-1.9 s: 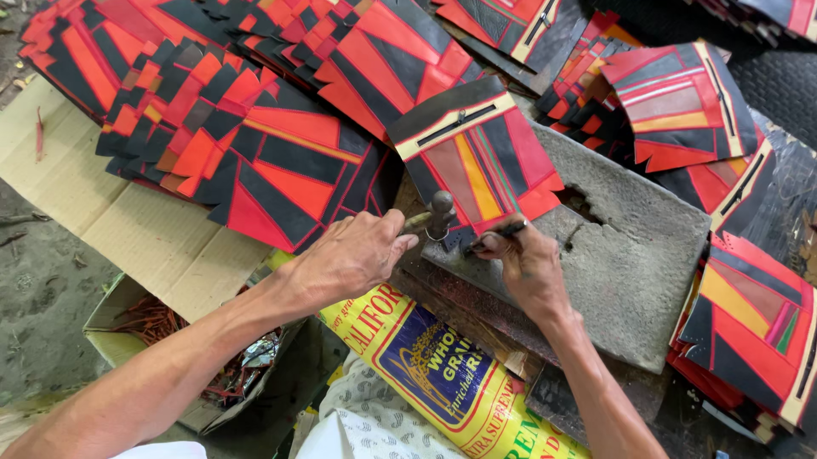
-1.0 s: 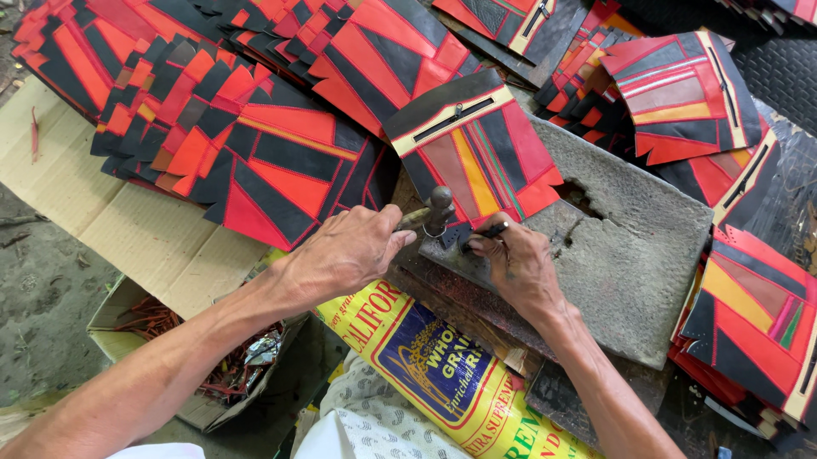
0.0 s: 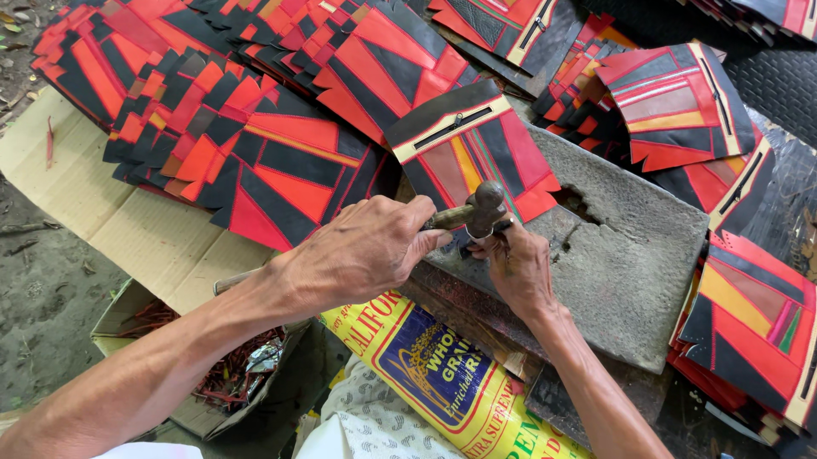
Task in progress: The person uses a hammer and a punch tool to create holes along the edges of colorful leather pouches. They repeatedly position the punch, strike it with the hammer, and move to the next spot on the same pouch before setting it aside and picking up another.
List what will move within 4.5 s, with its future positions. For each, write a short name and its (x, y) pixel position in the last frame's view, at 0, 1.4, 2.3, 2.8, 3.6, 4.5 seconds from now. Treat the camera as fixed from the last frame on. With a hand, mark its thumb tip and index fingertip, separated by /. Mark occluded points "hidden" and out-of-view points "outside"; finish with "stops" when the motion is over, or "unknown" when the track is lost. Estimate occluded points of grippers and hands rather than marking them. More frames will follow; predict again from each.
ball-peen hammer with wooden handle: (453, 217) (446, 209) (472, 213) (452, 208) (459, 208) (392, 126)
thin dark metal punch: (493, 233) (491, 227) (494, 225) (496, 224) hidden (597, 293)
patchwork leather pouch panel with yellow wedge and green stripe: (472, 162) (472, 162) (472, 162) (472, 162) (472, 162) (448, 190)
left hand: (442, 240)/(412, 233) (440, 235)/(409, 226) (469, 234)/(437, 222) (442, 231)/(411, 223) (447, 232)/(420, 223) (391, 159)/(384, 142)
right hand: (484, 231)/(480, 221) (489, 229)/(480, 218) (474, 234)/(471, 223) (490, 222)/(480, 214) (479, 229)/(485, 217) (596, 295)/(585, 291)

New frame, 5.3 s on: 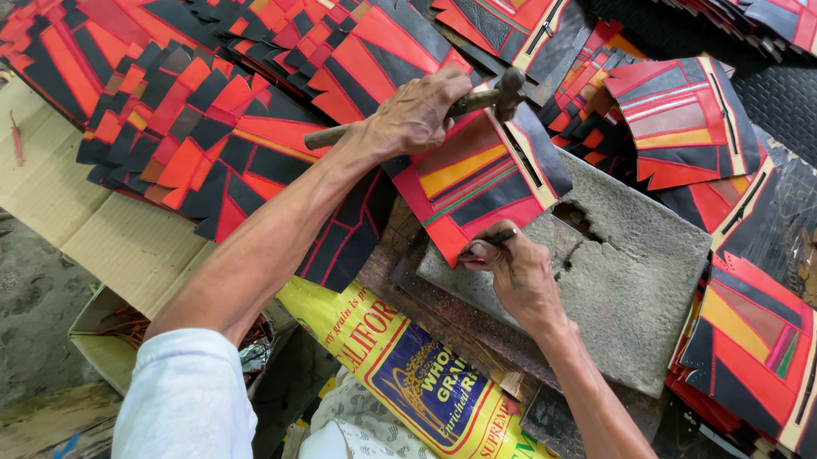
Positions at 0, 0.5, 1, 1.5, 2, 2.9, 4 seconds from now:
ball-peen hammer with wooden handle: (472, 101) (425, 163) (410, 220) (498, 210) (445, 234) (508, 222) (454, 225)
thin dark metal punch: (489, 244) (484, 245) (481, 247) (471, 249) (491, 232) hidden (493, 232)
left hand: (459, 115)/(475, 90) (424, 196)/(390, 184) (410, 254)/(384, 244) (470, 271)/(459, 228) (433, 266)/(406, 249) (503, 255)/(498, 224) (441, 255)/(411, 240)
right hand: (481, 245)/(479, 245) (477, 246)/(473, 246) (472, 249)/(472, 249) (464, 254)/(463, 243) (486, 241)/(476, 232) (470, 247)/(473, 246) (481, 237)/(476, 232)

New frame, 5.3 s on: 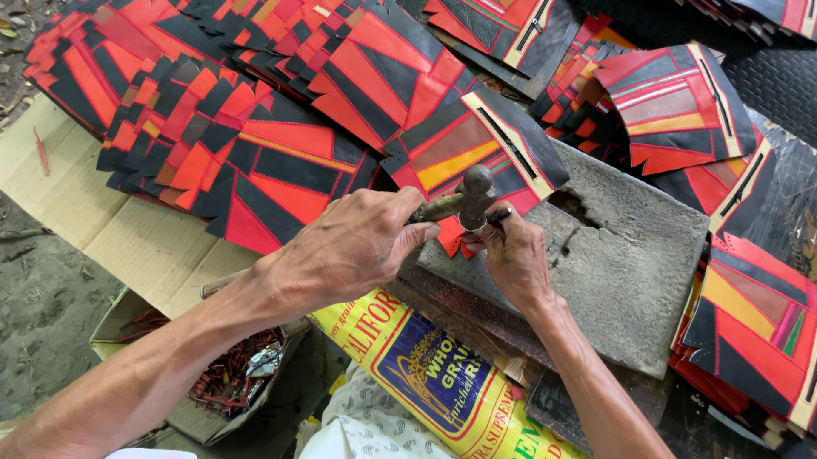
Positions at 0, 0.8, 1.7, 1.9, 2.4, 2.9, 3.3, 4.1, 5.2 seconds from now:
ball-peen hammer with wooden handle: (442, 207) (424, 216) (416, 223) (415, 223) (417, 222) (473, 210) (477, 237) (420, 224) (476, 222)
thin dark metal punch: (492, 221) (498, 218) (497, 234) (498, 236) (497, 243) (484, 243) (480, 249) (496, 233) hidden
left hand: (433, 234)/(403, 223) (414, 245)/(390, 237) (407, 246)/(382, 242) (406, 246)/(381, 242) (407, 245)/(382, 240) (456, 241)/(440, 220) (474, 249)/(459, 228) (409, 247)/(385, 238) (467, 240)/(446, 224)
right hand: (485, 219)/(483, 222) (485, 215)/(487, 219) (491, 235)/(489, 235) (491, 237)/(489, 237) (494, 243)/(485, 245) (482, 246)/(476, 242) (487, 249)/(475, 234) (488, 234)/(486, 236) (486, 242)/(476, 234)

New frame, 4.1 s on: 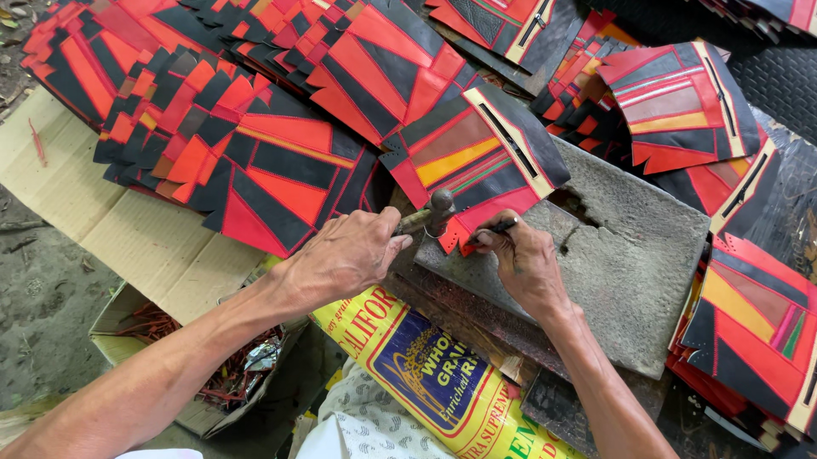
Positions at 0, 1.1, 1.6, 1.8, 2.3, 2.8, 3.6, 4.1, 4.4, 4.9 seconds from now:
ball-peen hammer with wooden handle: (417, 221) (473, 219) (415, 218) (416, 218) (417, 217) (510, 168) (417, 216) (500, 171) (453, 216) (398, 247)
thin dark metal punch: (494, 231) hidden (494, 226) (493, 228) (491, 228) (491, 225) (491, 221) (520, 206) (537, 198) (562, 184)
left hand: (407, 243)/(382, 235) (464, 237)/(442, 221) (407, 241)/(380, 235) (408, 239)/(382, 234) (405, 242)/(380, 235) (488, 217)/(478, 183) (408, 238)/(380, 234) (468, 227)/(463, 190) (435, 238)/(411, 227) (388, 268)/(375, 258)
right hand: (486, 232)/(485, 233) (484, 239)/(474, 232) (488, 228)/(487, 227) (485, 227)/(485, 227) (481, 230)/(482, 227) (480, 241)/(481, 242) (487, 222)/(486, 221) (485, 235)/(480, 220) (476, 229)/(478, 215) (563, 181)/(575, 169)

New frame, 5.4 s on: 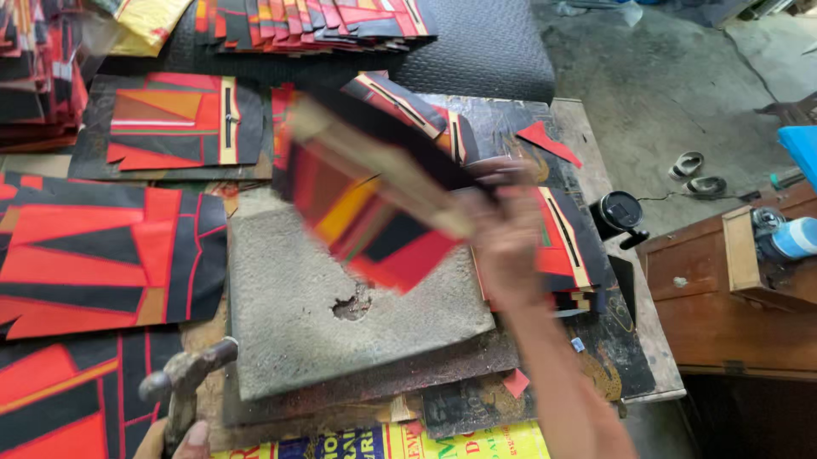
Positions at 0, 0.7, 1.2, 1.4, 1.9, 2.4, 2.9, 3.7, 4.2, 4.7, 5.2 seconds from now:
ball-peen hammer with wooden handle: (181, 411) (254, 378) (250, 373) (172, 340) (159, 319) (172, 366) (187, 378) (151, 366) (162, 397) (188, 398) (209, 372)
thin dark metal punch: (492, 186) (440, 138) (408, 107) (368, 278) (408, 263) (366, 303) (357, 235) (293, 321) (287, 326) (276, 341) (283, 326)
patchwork leather pouch panel with yellow wedge and green stripe: (377, 191) (519, 244) stops
patchwork leather pouch panel with white and yellow stripes: (398, 105) (381, 129) (378, 95) (298, 228) (267, 255) (256, 280) (242, 288) (225, 280) stops
left hand: (206, 406)/(196, 397) (268, 394)/(245, 374) (263, 387)/(258, 376) (199, 349)/(212, 343) (221, 312)/(186, 318) (228, 346)/(204, 357) (235, 346)/(220, 370) (186, 360)/(182, 379) (189, 414)/(166, 431) (199, 428)/(187, 420) (209, 400)/(181, 399)
right hand: (468, 201)/(469, 183) (372, 184)/(390, 153) (400, 106)/(401, 104) (376, 265)/(352, 261) (399, 262)/(401, 261) (346, 321)/(359, 299) (330, 255)/(346, 238) (289, 326)/(286, 326) (284, 329)/(281, 330) (261, 351)/(250, 338) (275, 345)/(270, 343)

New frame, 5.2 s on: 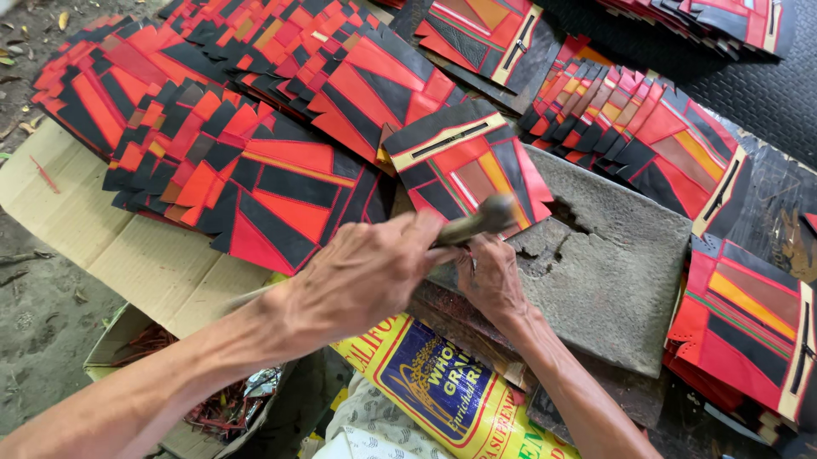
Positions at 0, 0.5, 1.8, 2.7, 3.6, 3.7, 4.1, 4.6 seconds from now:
ball-peen hammer with wooden handle: (460, 229) (425, 225) (485, 137) (428, 219) (495, 157) (475, 186) (434, 217) (435, 213)
thin dark metal punch: (472, 237) (479, 230) (466, 236) (478, 227) (476, 248) (475, 252) (485, 221) (483, 223)
left hand: (450, 249)/(427, 235) (415, 250)/(391, 243) (462, 201)/(452, 166) (416, 247)/(387, 240) (470, 214)/(461, 169) (505, 205)/(487, 180) (420, 246)/(390, 237) (424, 239)/(396, 230)
right hand: (453, 247)/(452, 244) (469, 235)/(470, 231) (457, 241)/(456, 237) (465, 233)/(470, 228) (459, 237)/(461, 234) (461, 238)/(461, 233) (467, 224)/(474, 225) (470, 226)/(472, 226)

